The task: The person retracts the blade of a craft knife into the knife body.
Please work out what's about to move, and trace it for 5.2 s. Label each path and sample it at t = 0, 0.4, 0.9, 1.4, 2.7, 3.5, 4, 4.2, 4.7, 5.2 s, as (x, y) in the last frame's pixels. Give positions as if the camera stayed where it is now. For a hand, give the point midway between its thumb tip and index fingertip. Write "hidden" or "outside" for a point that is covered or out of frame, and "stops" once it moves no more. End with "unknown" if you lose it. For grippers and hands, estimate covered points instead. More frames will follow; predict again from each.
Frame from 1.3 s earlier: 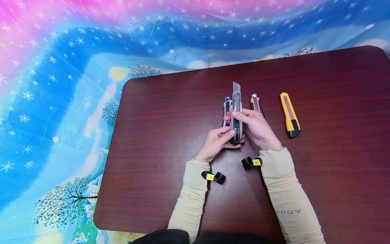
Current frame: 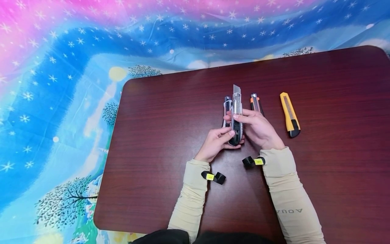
silver and black craft knife: (237, 119) (236, 119) (236, 119) (235, 118) (233, 118) (231, 117) (231, 117) (231, 117) (232, 114) (224, 111)
left hand: (240, 131) (240, 131) (239, 130) (238, 129) (236, 128) (234, 125) (234, 125) (234, 125) (234, 125) (222, 122)

